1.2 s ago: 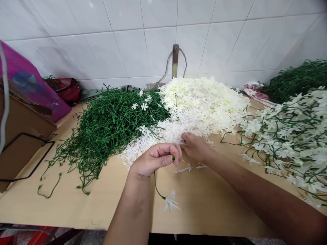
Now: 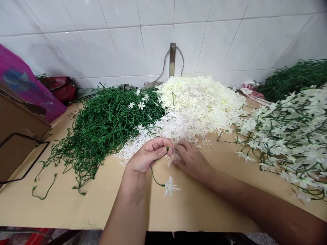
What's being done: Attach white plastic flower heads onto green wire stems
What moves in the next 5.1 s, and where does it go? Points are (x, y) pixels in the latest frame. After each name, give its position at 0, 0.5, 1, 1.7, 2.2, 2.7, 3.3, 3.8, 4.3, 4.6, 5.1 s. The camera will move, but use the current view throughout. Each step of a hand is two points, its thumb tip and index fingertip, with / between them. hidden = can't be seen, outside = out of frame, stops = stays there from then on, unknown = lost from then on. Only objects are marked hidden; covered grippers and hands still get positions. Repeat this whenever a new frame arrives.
green wire stem with white flower: (156, 178) (157, 177) (156, 175) (159, 174) (150, 166) (151, 166) (148, 164) stops
left hand: (168, 150)/(169, 155) (170, 150)/(170, 155) (168, 147)/(169, 152) (169, 146)/(170, 151) (156, 140)/(158, 144) (157, 139)/(157, 142) (152, 138)/(153, 140) stops
right hand: (173, 161)/(174, 152) (176, 130)/(176, 134) (186, 128)/(188, 123) (187, 131)/(186, 134) (184, 151)/(191, 143) (184, 143)/(184, 147) (181, 151)/(183, 142) (177, 143)/(174, 145) (182, 127)/(183, 123) (177, 156)/(184, 147) (176, 152)/(171, 155)

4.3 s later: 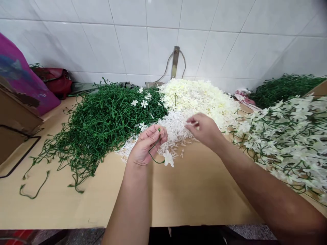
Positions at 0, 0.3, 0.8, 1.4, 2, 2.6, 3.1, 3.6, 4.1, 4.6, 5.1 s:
green wire stem with white flower: (155, 158) (155, 159) (155, 158) (155, 157) (163, 160) (187, 179) (185, 175) stops
white plastic flower head: hidden hidden hidden (206, 141) (203, 141) (207, 111) (232, 113) (227, 118) (217, 117) (193, 130) (189, 129)
small white plastic tube: hidden hidden hidden hidden hidden hidden hidden (201, 121) (201, 120) (184, 133) (182, 132)
left hand: (161, 133)/(161, 136) (162, 133)/(161, 137) (162, 132)/(162, 136) (162, 132)/(161, 135) (171, 135)/(170, 138) (198, 163)/(197, 164) (199, 134)/(200, 136) (202, 120)/(200, 122) (204, 122)/(201, 119) (183, 132)/(187, 130) (184, 135)/(185, 129)
right hand: (185, 126)/(186, 122) (179, 155)/(185, 146) (178, 150)/(173, 153) (193, 122)/(191, 121) (203, 134)/(202, 137) (202, 110)/(207, 110) (224, 113)/(224, 118) (220, 118)/(219, 120) (213, 120)/(213, 122) (194, 130)/(195, 131) (192, 131)/(194, 132)

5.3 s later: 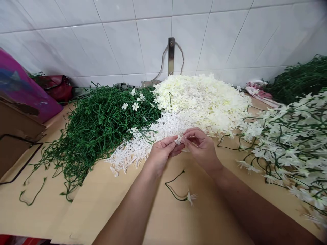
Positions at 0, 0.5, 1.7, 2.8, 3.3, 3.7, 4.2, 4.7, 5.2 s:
green wire stem with white flower: (175, 190) (175, 190) (175, 190) (175, 190) (175, 190) (175, 190) (175, 190) (177, 182) (170, 164)
white plastic flower head: (179, 140) (179, 139) (177, 140) (179, 142) (179, 145) (179, 143) (183, 146) (187, 144) (185, 147)
left hand: (177, 142)/(178, 138) (179, 141)/(177, 137) (175, 145)/(179, 136) (178, 140)/(176, 142) (177, 142)/(176, 145) (176, 140)/(173, 143) (180, 145)/(175, 147) (182, 166)/(178, 168) (181, 150)/(177, 152)
right hand: (182, 140)/(184, 141) (183, 139)/(184, 140) (181, 142)/(181, 143) (181, 143)/(185, 142) (179, 145)/(181, 144) (177, 146)/(180, 143) (181, 144)/(184, 143) (187, 144)/(188, 143) (186, 147)/(187, 147)

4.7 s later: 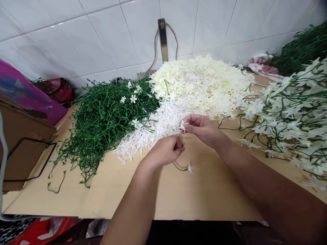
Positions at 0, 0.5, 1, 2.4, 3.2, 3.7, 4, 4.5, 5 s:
green wire stem with white flower: (179, 163) (170, 147) (168, 145) (171, 148) (173, 149) (171, 147) (172, 147) (172, 146) (174, 143)
white plastic flower head: (182, 126) (182, 129) (180, 129) (178, 132) (178, 134) (178, 131) (178, 131) (178, 129) (178, 132)
left hand: (182, 149)/(179, 151) (180, 134)/(177, 136) (178, 130)/(174, 135) (175, 130)/(173, 136) (174, 134)/(173, 137) (175, 129)/(174, 135) (176, 130)/(174, 136) (178, 125)/(175, 135) (178, 129)/(174, 137)
right hand: (184, 127)/(185, 127) (184, 130)/(185, 131) (181, 129)/(184, 131) (175, 133)/(180, 134) (172, 136)/(179, 137) (177, 132)/(179, 133) (176, 133)/(180, 133) (178, 131)/(180, 132) (175, 133)/(180, 133)

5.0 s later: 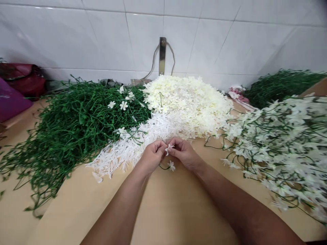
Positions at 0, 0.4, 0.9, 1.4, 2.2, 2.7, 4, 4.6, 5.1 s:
green wire stem with white flower: (165, 162) (167, 162) outside hidden hidden hidden hidden hidden hidden
white plastic flower head: (169, 148) (168, 148) outside hidden hidden hidden hidden hidden hidden
white plastic flower head: hidden hidden hidden (208, 124) (185, 129) (171, 141) (168, 145) stops
small white plastic tube: hidden hidden hidden (176, 150) (174, 150) (167, 143) (166, 145) (169, 146) (168, 144)
left hand: (170, 145)/(164, 152) (172, 145)/(165, 152) (175, 143)/(175, 153) (174, 145)/(172, 154) (172, 143)/(173, 147) (168, 139)/(167, 146) (168, 144)/(165, 143) (169, 148)/(168, 148) (169, 141)/(167, 141)
right hand: (167, 150)/(171, 150) (163, 149)/(170, 148) outside (207, 118)/(206, 120) (184, 128)/(186, 129) (172, 141)/(173, 142) (172, 145)/(171, 146) (172, 145)/(172, 138) (171, 147)/(175, 144)

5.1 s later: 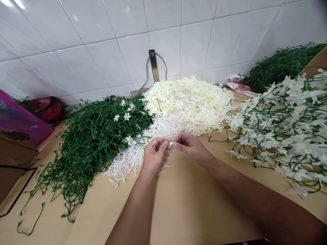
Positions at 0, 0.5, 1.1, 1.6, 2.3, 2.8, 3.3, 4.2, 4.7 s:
green wire stem: (142, 142) (142, 142) (142, 142) (142, 142) (142, 142) (142, 142) (146, 139) (137, 137) (137, 137)
left hand: (170, 142)/(169, 142) (177, 147)/(172, 143) (173, 142)/(168, 144) (173, 144)/(170, 146) (171, 143)/(170, 142) (172, 144)/(169, 147) (144, 139)/(148, 138) (137, 128)/(132, 129) (140, 126)/(133, 127)
right hand: (172, 147)/(176, 144) (173, 143)/(178, 140) (176, 144)/(178, 141) (177, 144)/(176, 143) (172, 146)/(176, 144) (170, 146)/(173, 146) (172, 146)/(176, 148) (172, 150)/(173, 152) (171, 150)/(172, 152)

